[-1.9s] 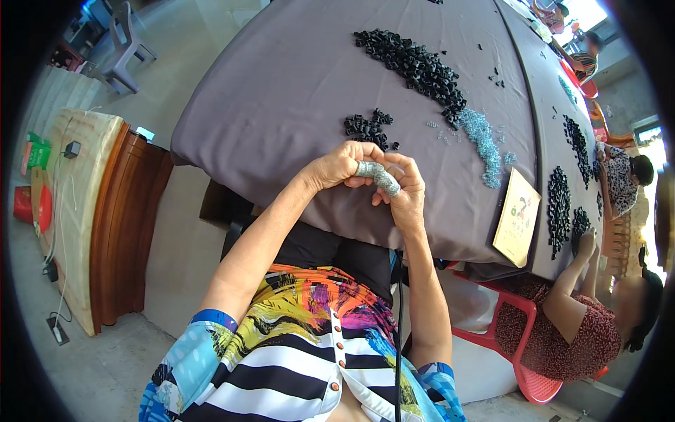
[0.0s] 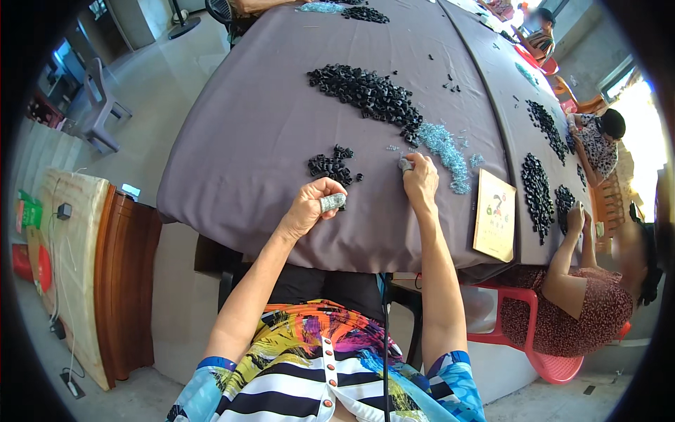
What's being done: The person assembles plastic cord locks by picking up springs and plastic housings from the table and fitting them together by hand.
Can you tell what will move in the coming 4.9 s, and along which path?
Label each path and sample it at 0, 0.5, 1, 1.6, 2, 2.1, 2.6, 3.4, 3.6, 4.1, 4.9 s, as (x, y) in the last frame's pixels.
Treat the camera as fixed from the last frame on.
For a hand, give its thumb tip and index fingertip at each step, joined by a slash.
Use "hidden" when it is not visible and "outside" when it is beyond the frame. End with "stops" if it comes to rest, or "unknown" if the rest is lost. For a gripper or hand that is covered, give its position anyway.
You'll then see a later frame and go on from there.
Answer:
black plastic cord lock: (343, 208) (275, 190) (273, 185) (270, 178) stops
left hand: (342, 196)/(343, 194) (277, 181)/(280, 178) (276, 172)/(284, 163) (275, 152)/(282, 148) (312, 152)/(316, 143) (333, 150)/(338, 142) (346, 155)/(349, 149) (350, 202)/(354, 194) (349, 201)/(353, 193) (357, 194)/(367, 186) (355, 197)/(362, 190)
right hand: (410, 165)/(411, 159) (411, 170)/(415, 166) (412, 172)/(415, 165) (411, 166)/(416, 166) (414, 169)/(418, 166) (413, 169)/(417, 166) (412, 172)/(414, 164) (378, 189)/(374, 174) (376, 197)/(370, 184) (371, 203)/(365, 185) (371, 200)/(367, 191)

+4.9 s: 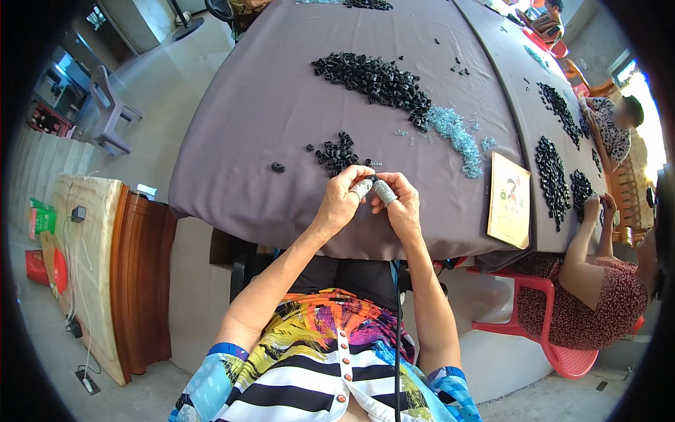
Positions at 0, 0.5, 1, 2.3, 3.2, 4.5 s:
right hand: (381, 186)/(376, 177) (379, 187)/(374, 179) (377, 203)/(363, 174) (366, 143)/(359, 135) (385, 156)/(383, 153) (375, 191)/(376, 192)

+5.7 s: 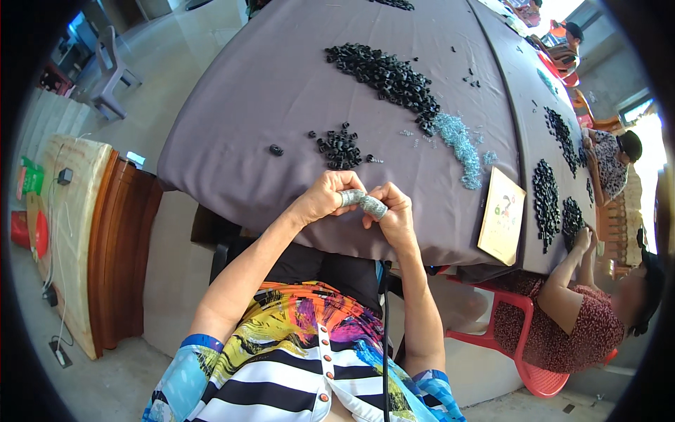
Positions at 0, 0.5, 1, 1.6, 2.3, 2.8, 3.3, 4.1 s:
left hand: (359, 196)/(362, 196) (357, 198)/(362, 197) (365, 186)/(367, 183) (372, 189)/(373, 186) (295, 151)/(291, 148) (281, 146)/(280, 135) (366, 160)/(369, 158) (350, 131)/(353, 127)
right hand: (365, 200)/(370, 201) (363, 201)/(370, 202) (355, 205)/(357, 184) (357, 204)/(367, 193) (360, 198)/(362, 186) (391, 176)/(384, 159) (389, 186)/(386, 171) (395, 182)/(394, 170)

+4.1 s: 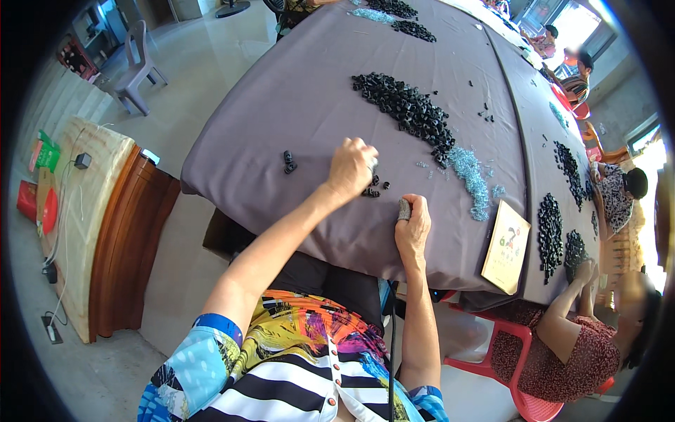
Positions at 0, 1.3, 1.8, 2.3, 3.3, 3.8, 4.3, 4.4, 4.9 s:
black plastic cord lock: hidden hidden hidden hidden (387, 189) (380, 198) (386, 207) (388, 207) (379, 204)
left hand: (371, 159)/(374, 156) (378, 158)/(378, 155) (370, 169)/(373, 163) (380, 166)/(381, 162) (384, 196)/(389, 184) (381, 202)/(382, 197) (383, 199)/(383, 202) (384, 200)/(384, 204) (383, 206)/(383, 208)

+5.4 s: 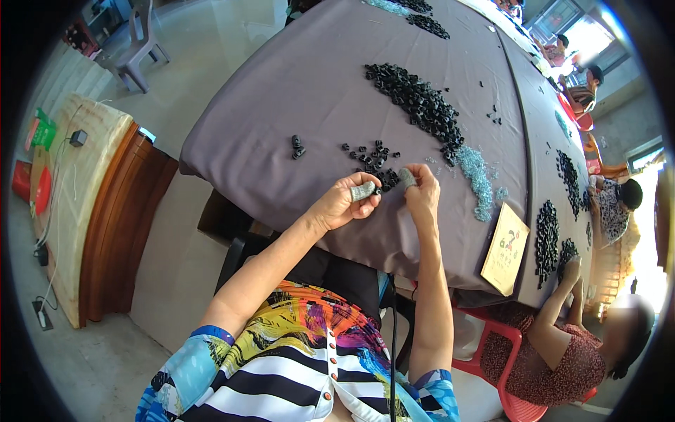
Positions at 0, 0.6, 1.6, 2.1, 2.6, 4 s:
black plastic cord lock: (378, 192) (380, 192) (388, 201) (389, 204) (388, 203) (390, 213)
left hand: (369, 184)/(377, 183) (375, 187)/(381, 186) (381, 196)/(385, 195) (382, 201)/(386, 198) (382, 200)/(385, 198) (385, 208)/(385, 208)
right hand: (403, 176)/(405, 170) (414, 172)/(410, 166) (393, 204)/(390, 198) (392, 205)/(391, 203) (400, 203)/(399, 204) (390, 215)/(394, 216)

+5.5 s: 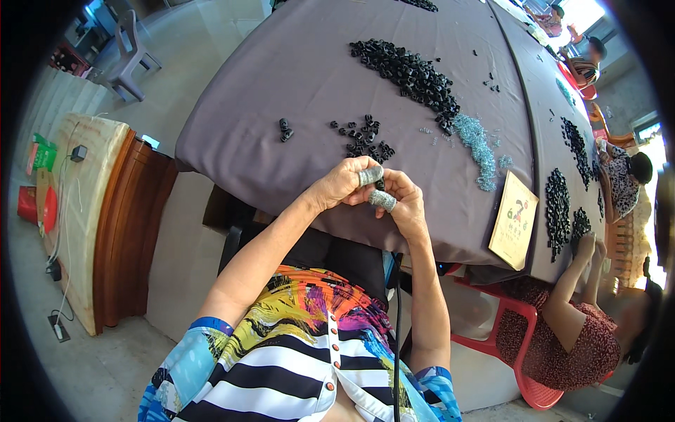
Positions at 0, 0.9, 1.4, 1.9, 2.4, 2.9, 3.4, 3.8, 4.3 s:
black plastic cord lock: (380, 185) hidden hidden (292, 137) stops
left hand: (378, 172)/(381, 176) (381, 179)/(382, 182) (293, 142)/(288, 140) (327, 149)/(322, 148) (326, 155)/(324, 153) (329, 152)/(329, 149) (369, 137)/(365, 134) (364, 136)/(364, 132) (372, 175)/(374, 163)
right hand: (373, 191)/(375, 173) (373, 191)/(378, 169) (374, 188)/(375, 176) (382, 182)/(380, 175) (438, 143)/(441, 141) (416, 167)/(418, 164) (411, 171)/(414, 164) (412, 169)/(414, 164) (399, 181)/(397, 169)

